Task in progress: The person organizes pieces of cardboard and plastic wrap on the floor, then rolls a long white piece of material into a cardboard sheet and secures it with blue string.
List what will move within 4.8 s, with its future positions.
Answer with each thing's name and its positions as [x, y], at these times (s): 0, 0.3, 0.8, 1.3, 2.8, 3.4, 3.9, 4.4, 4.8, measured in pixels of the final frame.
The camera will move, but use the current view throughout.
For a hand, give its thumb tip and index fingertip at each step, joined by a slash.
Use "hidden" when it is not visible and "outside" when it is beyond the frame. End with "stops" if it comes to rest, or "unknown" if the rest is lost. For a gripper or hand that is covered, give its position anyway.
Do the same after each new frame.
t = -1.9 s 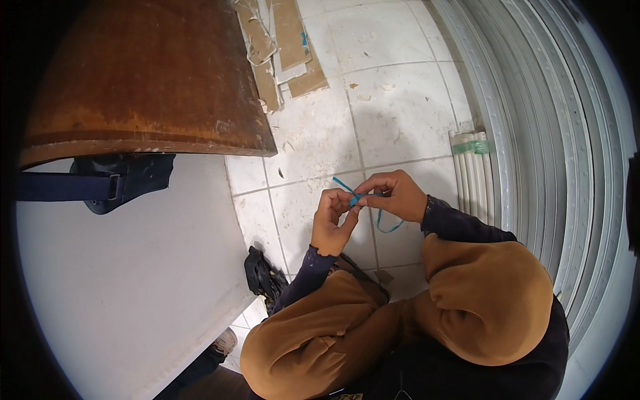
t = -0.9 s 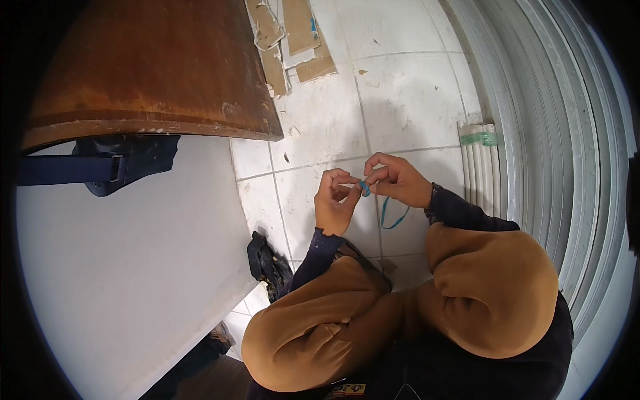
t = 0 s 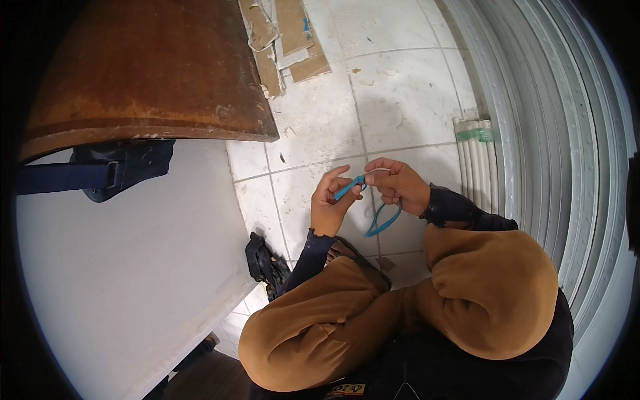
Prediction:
blue plastic string: [378, 229] [379, 235] [387, 217] [376, 209] [403, 172] [409, 191] [398, 188] [369, 217] [409, 231]
left hand: [355, 187]/[355, 174] [340, 184]/[347, 175] [344, 185]/[353, 179] [339, 183]/[344, 178] [379, 201]/[379, 214] [378, 220]/[378, 226] [367, 182]/[365, 162] [317, 166]/[333, 164] [356, 177]/[360, 157]
right hand: [371, 179]/[368, 171] [362, 186]/[360, 182] [367, 188]/[372, 185] [371, 187]/[357, 183] [443, 112]/[437, 118] [468, 110]/[449, 113] [400, 138]/[386, 140] [353, 187]/[355, 191] [374, 165]/[370, 177]

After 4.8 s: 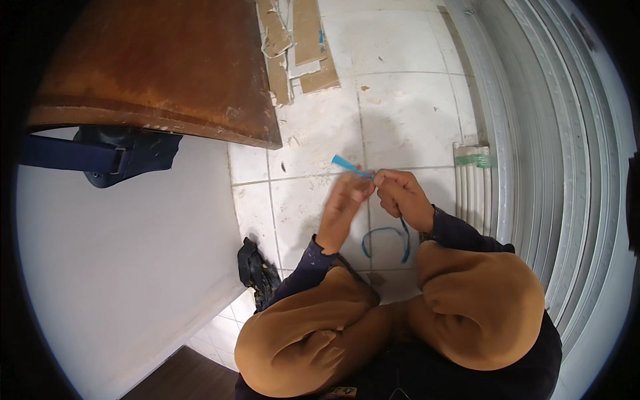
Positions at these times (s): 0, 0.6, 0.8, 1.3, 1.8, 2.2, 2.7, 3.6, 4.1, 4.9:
blue plastic string: [407, 248] [432, 177] [393, 169] [337, 187] [345, 225] [339, 199] [357, 196] [359, 214] [361, 212] [363, 219]
left hand: [361, 192]/[365, 173] [352, 230]/[358, 238] [286, 212]/[296, 226] [313, 200]/[308, 193] [301, 180]/[312, 166] [311, 185]/[316, 176] [319, 180]/[309, 160] [346, 206]/[327, 149] [338, 191]/[326, 170] [346, 191]/[343, 175]
right hand: [378, 182]/[373, 194] [532, 97]/[519, 90] [525, 93]/[512, 85] [375, 170]/[364, 139] [333, 197]/[334, 198] [331, 207]/[331, 193] [342, 197]/[346, 190] [352, 195]/[350, 188] [349, 187]/[345, 189] [356, 175]/[353, 176]

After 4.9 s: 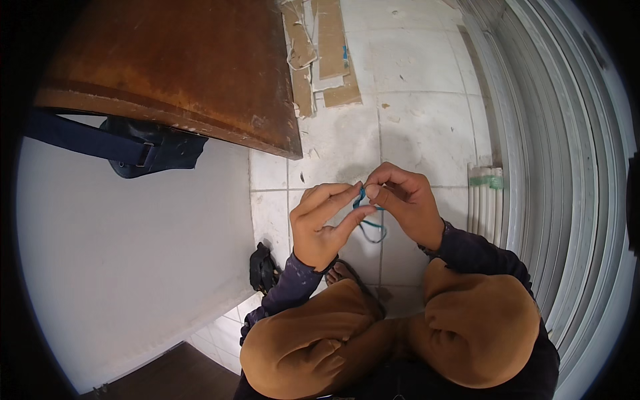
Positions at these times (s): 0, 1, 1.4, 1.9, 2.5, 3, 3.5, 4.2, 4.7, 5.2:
blue plastic string: [374, 232] [376, 243] [377, 239] [378, 236] [380, 249] [372, 255] [376, 249] [367, 252] [370, 258] [371, 262]
left hand: [359, 205]/[358, 188] [353, 198]/[350, 185] [348, 199]/[343, 189] [334, 190]/[313, 172] [350, 203]/[349, 197] [360, 202]/[356, 188] [350, 207]/[348, 203] [350, 206]/[347, 197] [357, 225]/[347, 219] [355, 214]/[356, 200]
right hand: [370, 190]/[367, 190] [368, 195]/[362, 188] [356, 210]/[363, 197] [358, 208]/[354, 197] [359, 207]/[364, 202] [362, 205]/[363, 200] [361, 209]/[367, 203] [365, 204]/[364, 198] [363, 216]/[362, 208] [365, 209]/[363, 203]

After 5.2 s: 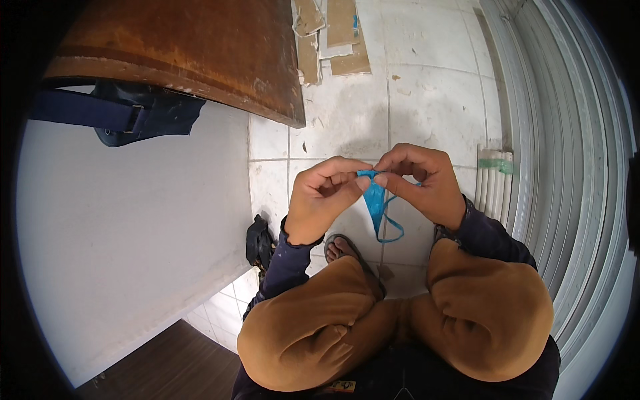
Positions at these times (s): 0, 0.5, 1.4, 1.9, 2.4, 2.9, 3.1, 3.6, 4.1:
blue plastic string: [384, 239] [374, 239] [391, 230] [390, 231] [390, 228] [391, 233] [389, 231] [382, 238] [358, 194]
left hand: [367, 186]/[370, 171] [368, 180]/[368, 170] [372, 183]/[370, 173] [371, 185]/[369, 175] [375, 188]/[373, 178] [378, 180]/[375, 168] [375, 178]/[374, 166] [367, 174]/[368, 168] [340, 169]/[340, 165]
right hand: [380, 181]/[378, 174] [379, 178]/[378, 175] [387, 182]/[387, 172] [387, 183]/[388, 177] [387, 185]/[392, 178] [387, 176]/[389, 169] [384, 174]/[384, 167] [379, 169]/[375, 164] [415, 130]/[407, 133]

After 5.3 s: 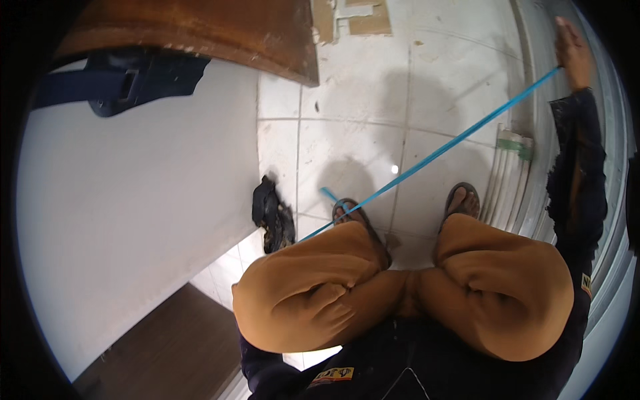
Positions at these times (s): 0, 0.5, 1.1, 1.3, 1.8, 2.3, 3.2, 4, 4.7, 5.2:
blue plastic string: [415, 168] [372, 149] [363, 162] [369, 161] [374, 163] [416, 147] [393, 151] stops
long cardboard strip with green print: hidden hidden hidden hidden hidden hidden outside [335, 54] [339, 154] [331, 156]
left hand: [265, 296]/[264, 295] [254, 238]/[254, 229] [242, 182]/[230, 166] [275, 182]/[262, 164] [303, 178]/[289, 161] [307, 150]/[288, 139] [348, 26]/[314, 8] [353, 149]/[323, 118] [341, 265]/[315, 243] [340, 268]/[314, 247]
right hand: [542, 16]/[533, 11] [538, 57]/[541, 67] [583, 114]/[584, 118] [495, 133]/[495, 122] [469, 138]/[467, 131] [502, 158]/[504, 149] [427, 165]/[427, 146] [417, 159]/[416, 141] [363, 127]/[363, 122] [362, 139]/[372, 142]

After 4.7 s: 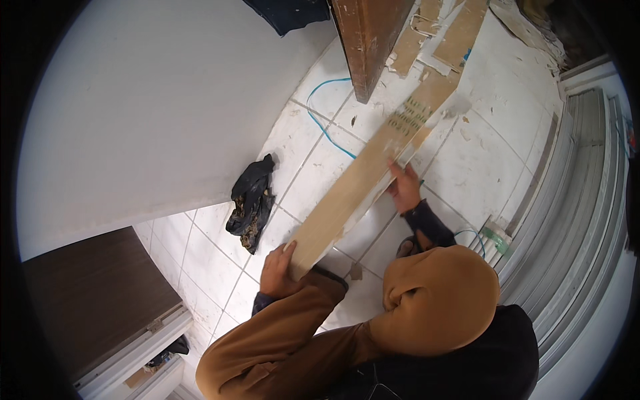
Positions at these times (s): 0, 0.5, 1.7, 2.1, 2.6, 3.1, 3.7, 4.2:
long cardboard strip with green print: [366, 175] [351, 171] [369, 167] [368, 166] [382, 155] [377, 177] stops
stack of brown and white cardboard strips: [458, 40] [458, 40] [485, 40] [487, 113] [459, 176] [429, 169] [439, 162] [434, 165]
left hand: [303, 272]/[291, 242] [295, 274]/[282, 243] [303, 270]/[293, 240] [307, 260]/[297, 228] [329, 237]/[320, 207] [304, 239]/[307, 215] [404, 245]/[401, 197] [401, 242]/[391, 203]
right hand: [389, 162]/[388, 156] [379, 170]/[382, 177] [479, 89]/[496, 65] [455, 179]/[488, 150] [395, 248]/[442, 223] [375, 250]/[408, 221] [408, 161]/[462, 145] [403, 173]/[453, 152]

